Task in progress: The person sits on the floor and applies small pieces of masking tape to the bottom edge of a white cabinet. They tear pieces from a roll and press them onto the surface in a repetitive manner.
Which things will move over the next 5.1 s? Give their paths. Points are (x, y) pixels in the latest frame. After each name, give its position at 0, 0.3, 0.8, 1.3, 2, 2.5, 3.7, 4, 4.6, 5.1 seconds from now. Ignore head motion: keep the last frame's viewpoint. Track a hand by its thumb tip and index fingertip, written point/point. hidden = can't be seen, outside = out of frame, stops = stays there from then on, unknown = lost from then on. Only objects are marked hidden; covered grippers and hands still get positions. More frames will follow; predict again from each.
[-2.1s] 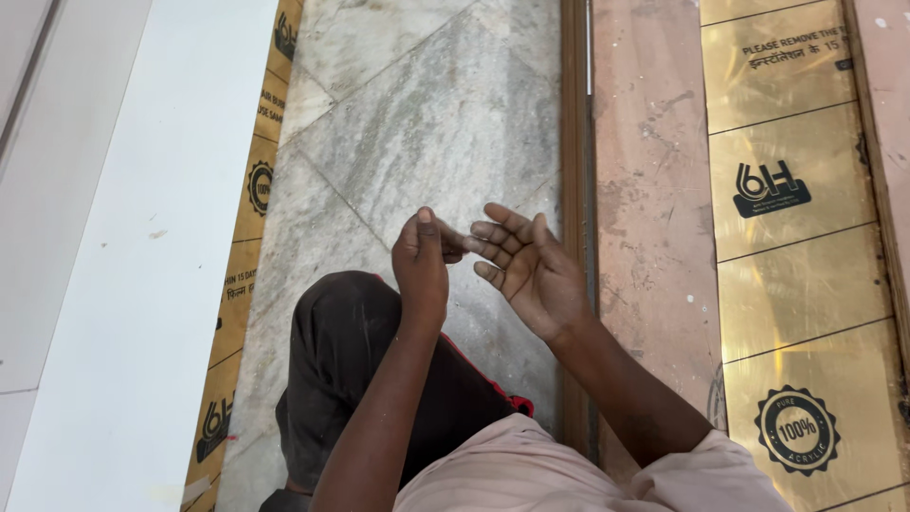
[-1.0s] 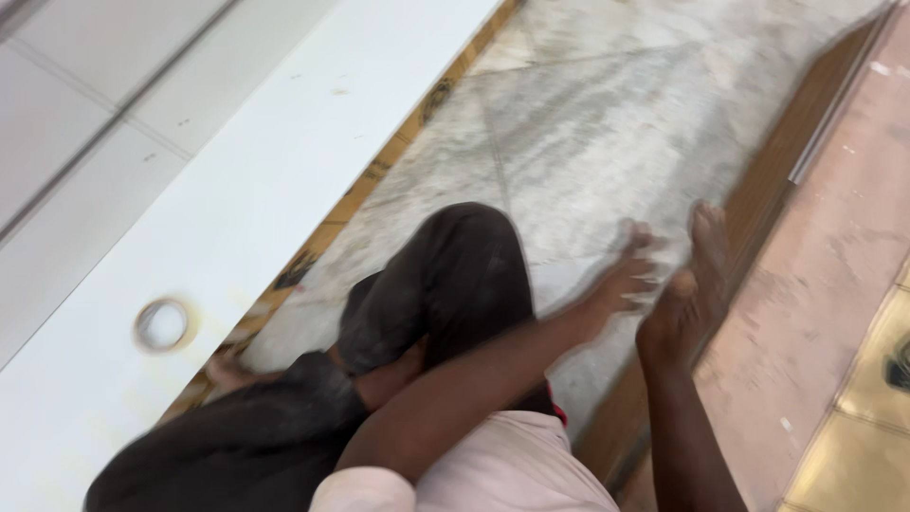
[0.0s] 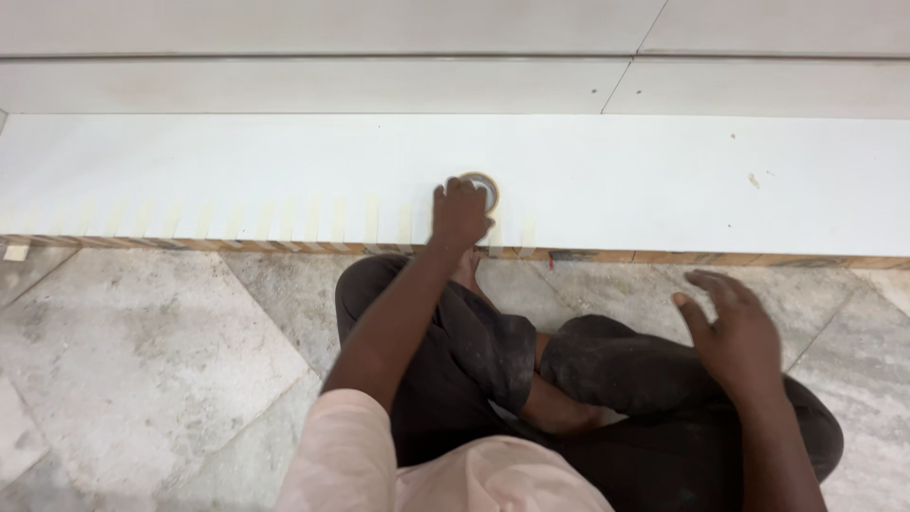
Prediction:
roll of cream masking tape: (478, 192) (498, 176) (569, 214) (620, 222) (662, 240) (650, 259) (625, 242) (621, 238) (724, 253) (622, 258)
left hand: (488, 217)/(481, 199) (502, 189)/(493, 185) (565, 234)/(560, 200) (608, 231)/(607, 207) (637, 244)/(636, 233) (644, 290)/(640, 248) (600, 249)/(606, 227) (597, 228)/(604, 220) (565, 247)/(558, 249) (598, 281)/(599, 243)
right hand: (680, 300)/(693, 278) (687, 344)/(710, 320) (701, 428)/(751, 392) (610, 287)/(631, 248) (662, 263)/(651, 260) (697, 249)/(677, 254) (831, 267)/(824, 273) (720, 263)/(737, 240) (694, 251)/(688, 263) (626, 276)/(622, 271)

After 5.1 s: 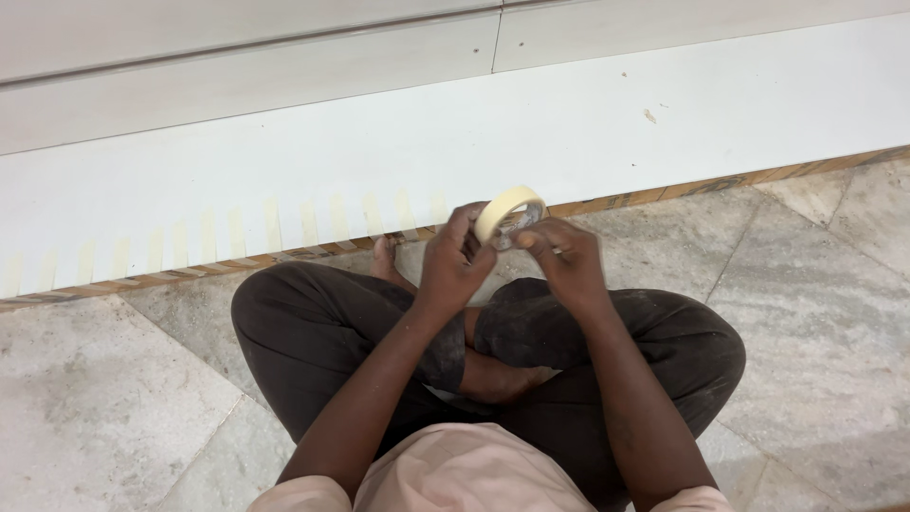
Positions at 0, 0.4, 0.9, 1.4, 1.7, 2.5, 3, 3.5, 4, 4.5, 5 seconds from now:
roll of cream masking tape: (510, 218) (494, 222) (513, 220) (506, 214) (476, 230) (494, 242) (473, 252) (472, 250) (473, 250) (472, 254) (471, 266)
left hand: (497, 246)/(491, 206) (468, 224)/(478, 196) (482, 205)/(490, 178) (487, 199)/(485, 192) (469, 203)/(466, 200) (496, 203)/(492, 196) (471, 194)/(468, 192) (470, 189)/(471, 189) (473, 189)/(473, 189) (482, 192)/(473, 163) (485, 205)/(471, 161)
right hand: (520, 235)/(520, 231) (522, 247)/(532, 209) (512, 252)/(518, 237) (494, 247)/(510, 230) (472, 249)/(484, 250) (492, 236)/(518, 219) (471, 230)/(480, 226) (473, 225)/(475, 226) (475, 226)/(477, 224) (476, 227)/(477, 226) (476, 232)/(474, 244)

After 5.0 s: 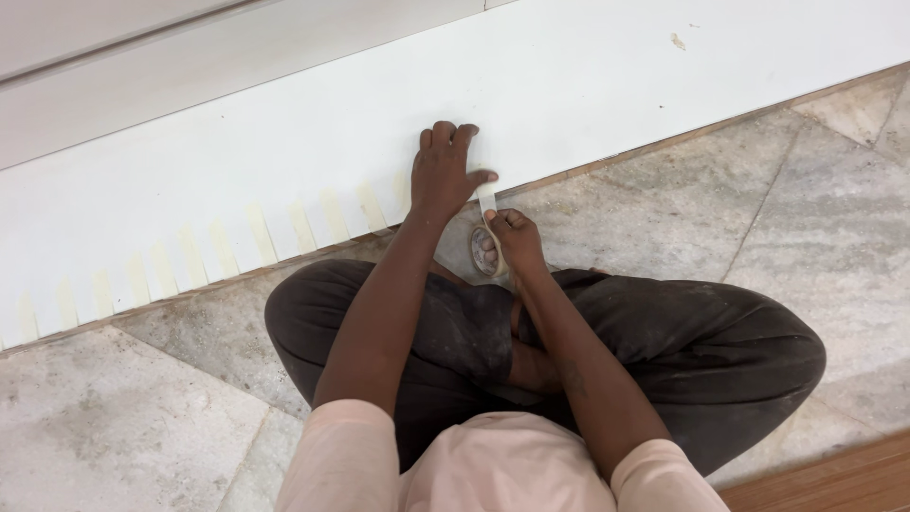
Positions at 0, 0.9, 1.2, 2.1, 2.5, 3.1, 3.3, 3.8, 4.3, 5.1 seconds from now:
roll of cream masking tape: (486, 250) (487, 244) (488, 258) (486, 243) (485, 242) (543, 230) (579, 227) (518, 227) (521, 222) (534, 211)
left hand: (495, 180)/(473, 131) (493, 206)/(492, 144) (490, 210)/(485, 152) (489, 203)/(489, 144) (488, 199)/(490, 144) (486, 207)/(492, 146) (487, 208)/(495, 145) (470, 221)/(468, 210) (466, 217)/(465, 206) (448, 218)/(448, 213)
right hand: (488, 212)/(486, 224) (494, 207)/(487, 216) (495, 222)/(489, 227) (494, 206)/(491, 217) (492, 205)/(487, 214) (567, 214)/(559, 210) (589, 209)/(595, 203) (523, 199)/(522, 192) (527, 197)/(525, 190) (550, 192)/(561, 183)

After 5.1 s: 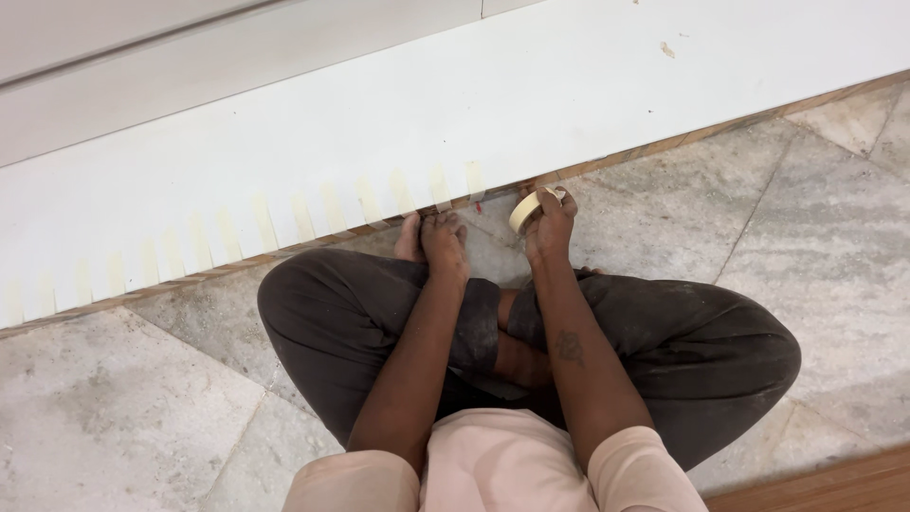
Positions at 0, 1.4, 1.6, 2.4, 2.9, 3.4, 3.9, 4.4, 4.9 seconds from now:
roll of cream masking tape: (528, 212) (487, 220) (497, 218) (518, 138) (511, 130) (489, 95) (484, 87) (485, 92) (476, 87)
left hand: (446, 218)/(446, 213) (514, 240)/(500, 221) (523, 241)/(509, 214) (525, 184)/(510, 195) (519, 180)/(503, 190) (509, 135)/(493, 150) (510, 117)/(499, 129) (511, 127)/(504, 130) (506, 132)/(504, 127)
right hand: (543, 193)/(555, 186) (514, 223)/(520, 217) (529, 215)/(528, 218) (513, 203)/(511, 200) (501, 197)/(501, 197) (486, 217)/(515, 194) (508, 199)/(533, 166) (480, 192)/(505, 161) (476, 187)/(507, 152)

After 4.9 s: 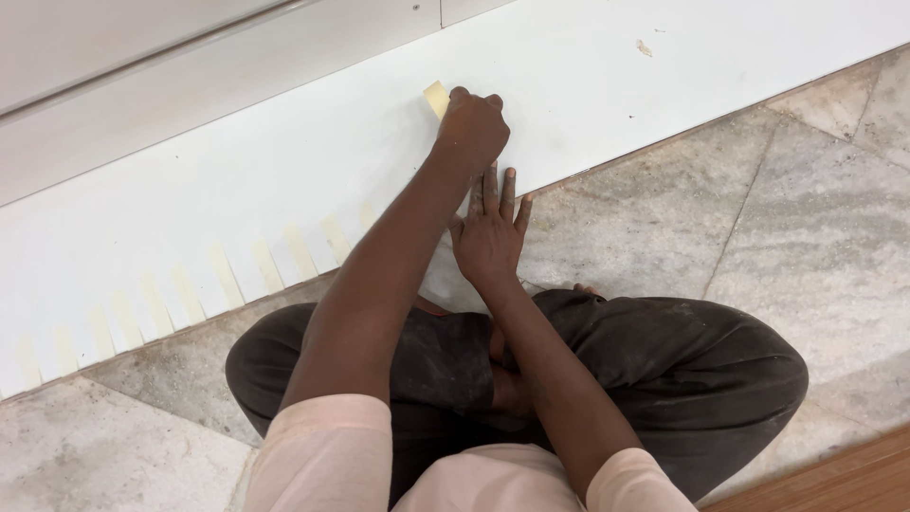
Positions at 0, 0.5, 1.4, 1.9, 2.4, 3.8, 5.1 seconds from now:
roll of cream masking tape: (439, 102) (435, 108) (386, 143) (512, 220) (511, 199) (517, 150) (500, 122)
left hand: (478, 148)/(474, 143) (475, 156)/(474, 152) (405, 138)/(397, 109) (526, 245)/(535, 208) (530, 233)/(552, 197) (533, 197)/(523, 204) (526, 172)/(514, 179)
right hand: (451, 214)/(481, 172) (447, 201)/(475, 168) (485, 186)/(512, 147) (536, 220)/(544, 194) (554, 214)/(557, 195) (509, 206)/(513, 200) (476, 217)/(521, 200)

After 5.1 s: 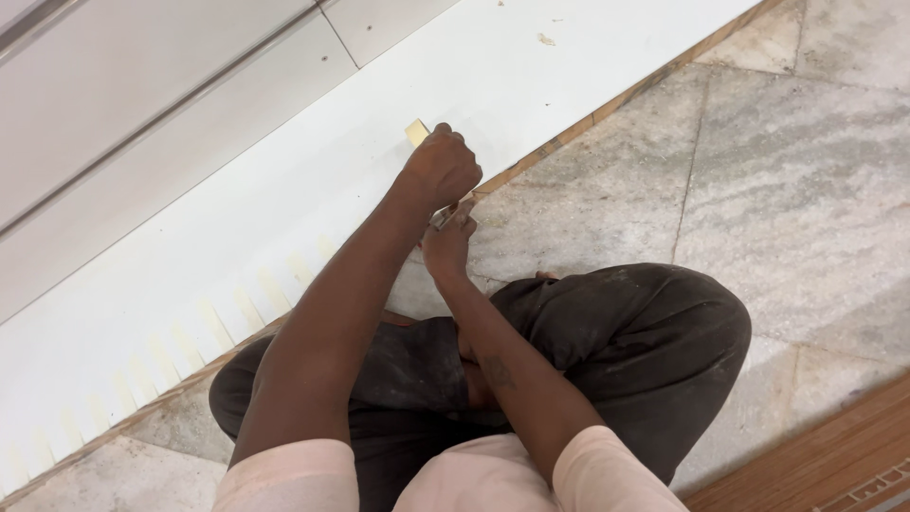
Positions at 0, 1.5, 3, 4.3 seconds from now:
roll of cream masking tape: (421, 137) (402, 114) (390, 133) (427, 227)
left hand: (458, 176)/(448, 185) (447, 145)/(446, 140) (434, 155)/(432, 153) (439, 247)/(440, 185)
right hand: (436, 227)/(477, 203) (456, 149)/(469, 115) (417, 191)/(440, 152) (449, 220)/(449, 198)

